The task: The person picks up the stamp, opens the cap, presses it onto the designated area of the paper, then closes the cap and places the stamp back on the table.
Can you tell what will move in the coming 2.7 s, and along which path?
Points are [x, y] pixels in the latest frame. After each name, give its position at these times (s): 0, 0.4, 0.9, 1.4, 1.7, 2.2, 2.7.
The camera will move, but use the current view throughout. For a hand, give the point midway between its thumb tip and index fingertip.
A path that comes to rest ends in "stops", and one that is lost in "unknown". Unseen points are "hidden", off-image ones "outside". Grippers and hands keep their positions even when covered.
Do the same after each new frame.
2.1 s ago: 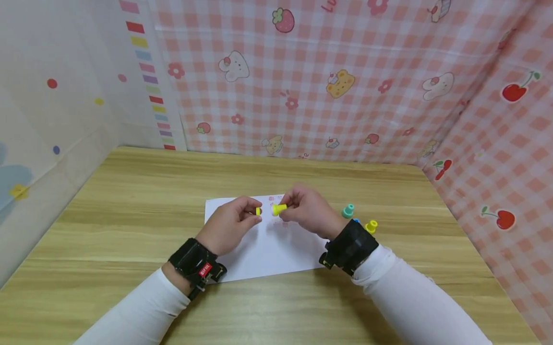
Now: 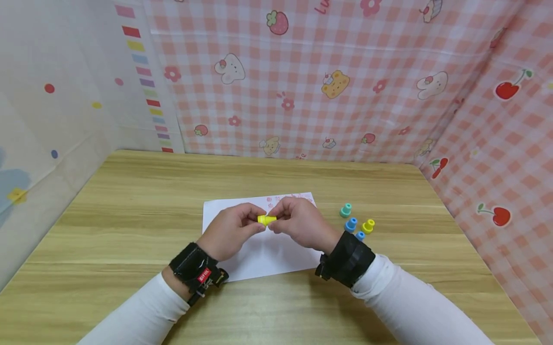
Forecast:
yellow stamp: [270, 219] [270, 221] [282, 209] [339, 186] [359, 188] [360, 205] hidden
yellow stamp cap: [260, 219] [261, 221] [276, 212] [335, 190] [356, 192] [358, 209] hidden
left hand: [266, 220] [267, 222] [269, 219] [254, 221] [247, 221] [242, 220] unknown
right hand: [269, 221] [269, 223] [282, 208] [334, 184] [354, 186] [356, 202] unknown

